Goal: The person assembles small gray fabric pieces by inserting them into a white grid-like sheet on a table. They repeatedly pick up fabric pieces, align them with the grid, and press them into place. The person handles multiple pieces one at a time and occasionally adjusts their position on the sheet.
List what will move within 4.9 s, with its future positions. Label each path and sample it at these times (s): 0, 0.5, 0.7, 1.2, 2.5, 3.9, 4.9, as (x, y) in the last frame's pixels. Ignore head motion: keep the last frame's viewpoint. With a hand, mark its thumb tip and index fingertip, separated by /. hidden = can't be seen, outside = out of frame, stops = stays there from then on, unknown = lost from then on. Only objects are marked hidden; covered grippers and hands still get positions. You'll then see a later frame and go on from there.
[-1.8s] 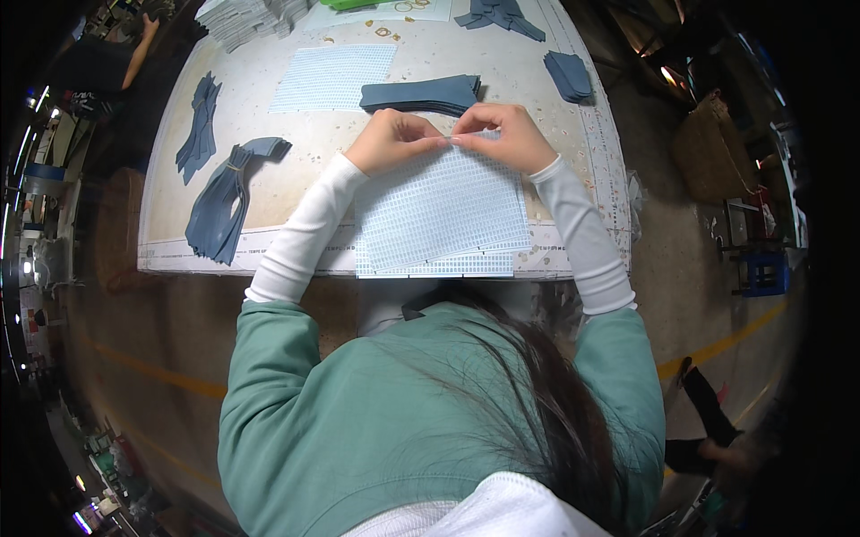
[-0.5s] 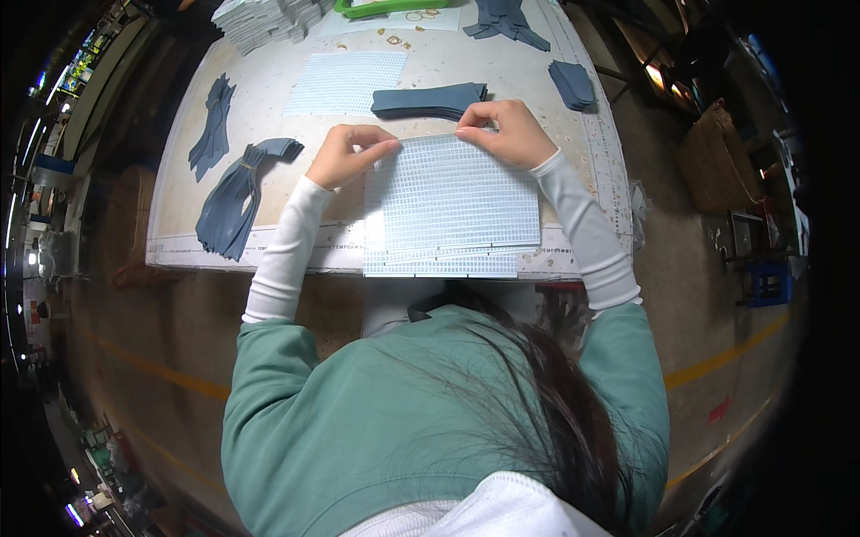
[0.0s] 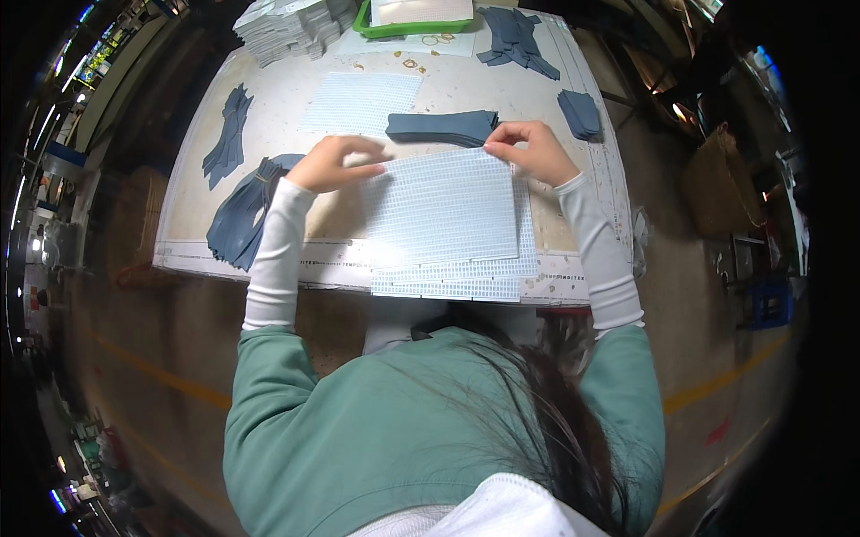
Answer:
white grid sticker sheet: (442, 208) (428, 211) (424, 213) (430, 208) (437, 219) (435, 220) (429, 230)
left hand: (385, 163)/(389, 152) (461, 154)/(460, 154) (458, 150)/(458, 153) (460, 142)/(463, 138) (460, 154)/(460, 151) (451, 158)/(453, 160) (455, 166)/(460, 168)
right hand: (486, 149)/(487, 149) (482, 150)/(481, 147) (487, 144)/(487, 137) (476, 151)/(477, 151) (481, 147)/(482, 142) (482, 152)/(482, 105) (473, 164)/(455, 128)

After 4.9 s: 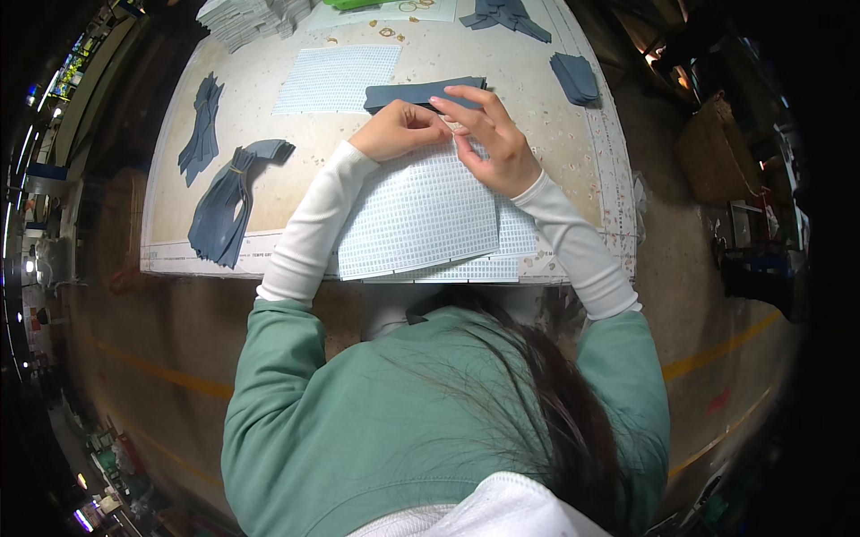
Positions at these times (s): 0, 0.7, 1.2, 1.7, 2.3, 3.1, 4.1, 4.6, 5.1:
stack of blue-gray fabric pieces: (425, 94) (452, 96) stops
left hand: (442, 138)/(448, 140) (456, 110)/(457, 87) (449, 104)/(460, 79) (451, 111)/(453, 87) (449, 108)/(451, 90) (454, 97)/(456, 77) (448, 93)/(457, 80) (452, 106)/(452, 92) (455, 107)/(458, 90)
right hand: (461, 135)/(439, 98) (477, 96)/(482, 92) (487, 86)/(491, 83) (472, 99)/(476, 96) (475, 95)/(475, 92) (482, 86)/(480, 61) (485, 88)/(476, 55) (488, 78)/(475, 45) (475, 91)/(483, 77)

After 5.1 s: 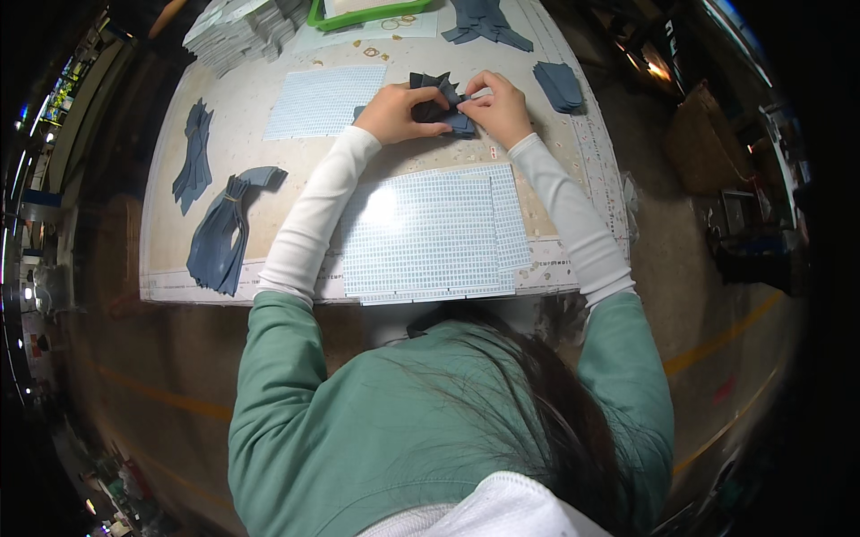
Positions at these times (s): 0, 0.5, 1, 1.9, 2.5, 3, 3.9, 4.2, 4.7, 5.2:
white grid sticker sheet: (419, 232) (419, 232) (419, 232) (419, 232) (419, 232) (419, 232) (428, 215) (433, 217) (428, 221) (426, 226)
stack of blue-gray fabric pieces: (437, 113) (435, 114) (433, 115) (435, 115) (436, 114) (411, 121) stops
small bunch of blue-gray fabric pieces: hidden hidden hidden hidden (429, 90) (448, 80) (463, 87) stops
left hand: (443, 125)/(445, 107) (437, 106)/(440, 94) (444, 132)/(442, 110) (435, 108)/(438, 93) (432, 112)/(433, 93) (432, 149)/(427, 143) (422, 152)/(423, 153) (421, 153)/(425, 153) (424, 154)/(428, 158) (429, 157)/(433, 162)
right hand: (461, 106)/(468, 92) (473, 105)/(467, 50) (471, 102)/(446, 52) (463, 110)/(451, 57) (470, 88)/(471, 71) (480, 77)/(493, 43) (459, 137)/(457, 130) (457, 143)/(453, 134) (455, 148)/(438, 118) (449, 155)/(438, 107)

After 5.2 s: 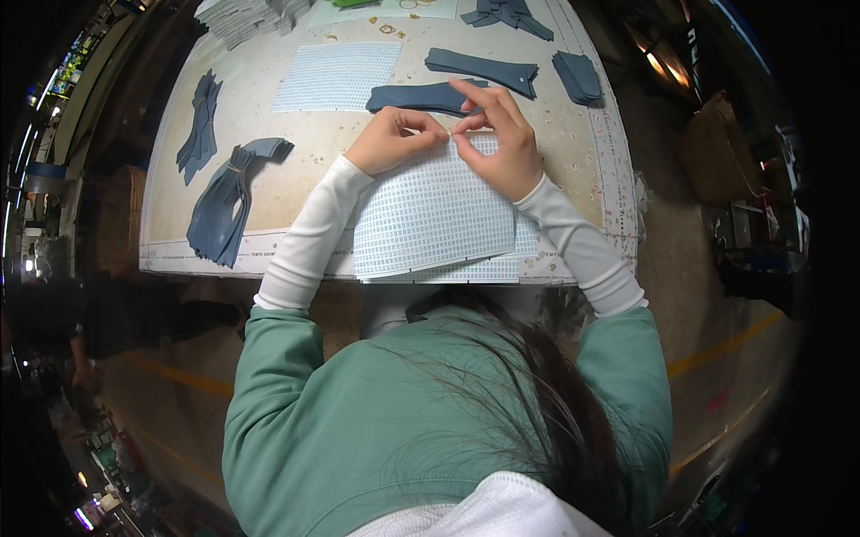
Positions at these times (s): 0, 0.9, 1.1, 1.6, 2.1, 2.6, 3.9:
stack of blue-gray fabric pieces: (425, 97) (425, 97) (425, 97) (425, 97) (454, 97) stops
left hand: (440, 137)/(444, 142) (439, 148)/(438, 153) (442, 145)/(442, 152) (448, 94)/(454, 83) (463, 114)/(464, 88) (459, 109)/(463, 92) (457, 105)/(461, 87)
right hand: (461, 136)/(453, 86) (457, 141)/(431, 102) (455, 141)/(433, 99) (481, 85)/(482, 81) (476, 96)/(480, 94) (478, 101)/(480, 98) (477, 99)/(477, 82)

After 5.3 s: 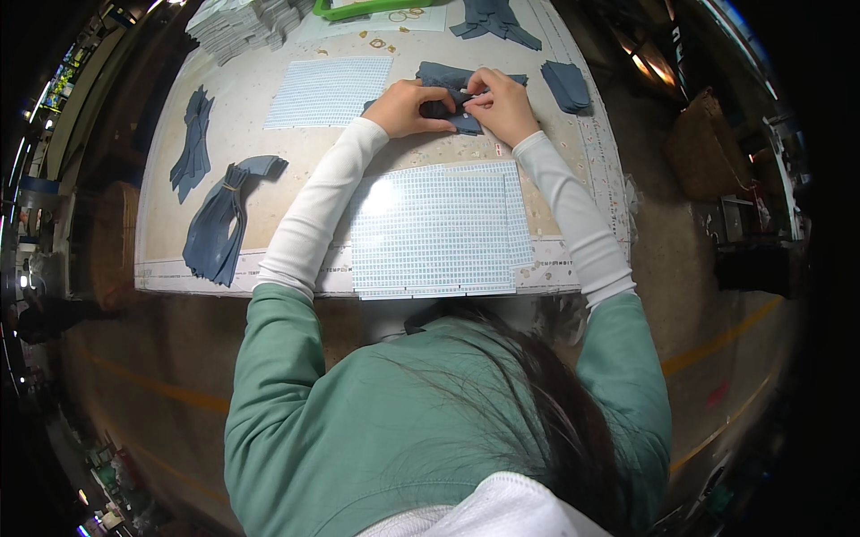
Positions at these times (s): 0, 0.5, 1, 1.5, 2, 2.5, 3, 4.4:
white grid sticker sheet: (431, 228) (431, 228) (431, 228) (431, 228) (431, 228) (431, 228) (413, 225) (435, 216)
stack of blue-gray fabric pieces: (439, 110) (439, 110) (440, 110) (441, 112) (443, 114) (419, 114) stops
small bunch of blue-gray fabric pieces: hidden hidden hidden hidden (448, 103) (470, 66) stops
left hand: (450, 124)/(451, 108) (448, 121)/(450, 108) (448, 121)/(447, 106) (447, 119)/(450, 107) (444, 94)/(442, 58) (384, 74)/(383, 69) (416, 173)/(406, 156) (426, 150)/(433, 153)
right hand: (471, 107)/(471, 89) (472, 111)/(459, 43) (489, 99)/(484, 38) (474, 101)/(470, 48) (461, 89)/(472, 66) (509, 69)/(524, 40) (457, 156)/(458, 146) (445, 142)/(435, 113)

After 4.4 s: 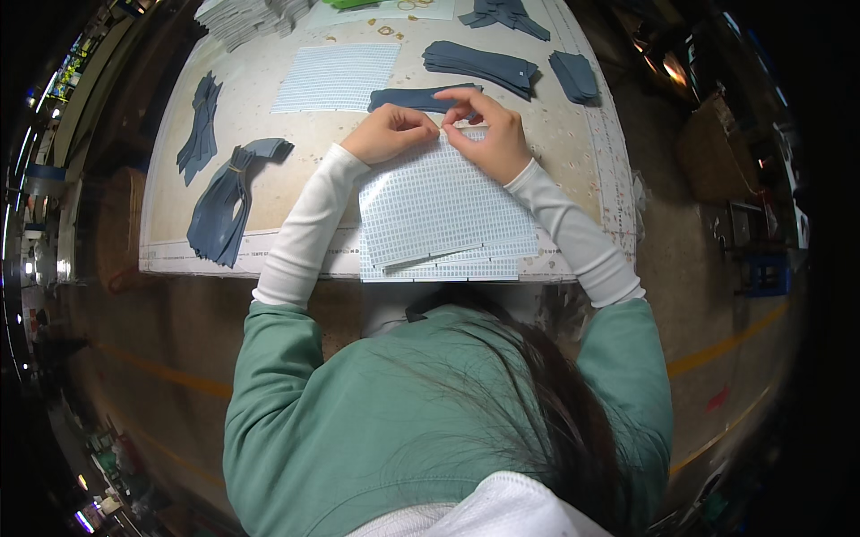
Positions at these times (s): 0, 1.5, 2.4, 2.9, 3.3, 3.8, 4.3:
stack of blue-gray fabric pieces: (422, 98) (453, 96) (455, 99) (456, 90) (484, 67) (490, 69) (467, 78)
left hand: (432, 135)/(439, 138) (456, 104)/(458, 90) (448, 108)/(460, 88) (448, 102)/(454, 74) (479, 53)/(482, 41) (483, 84)/(476, 57) (473, 94)/(459, 65)
right hand: (450, 128)/(441, 98) (483, 90)/(483, 77) (473, 101)/(476, 89) (473, 96)/(470, 82) (518, 66)/(528, 55) (540, 48)/(527, 46) (517, 52)/(493, 50)

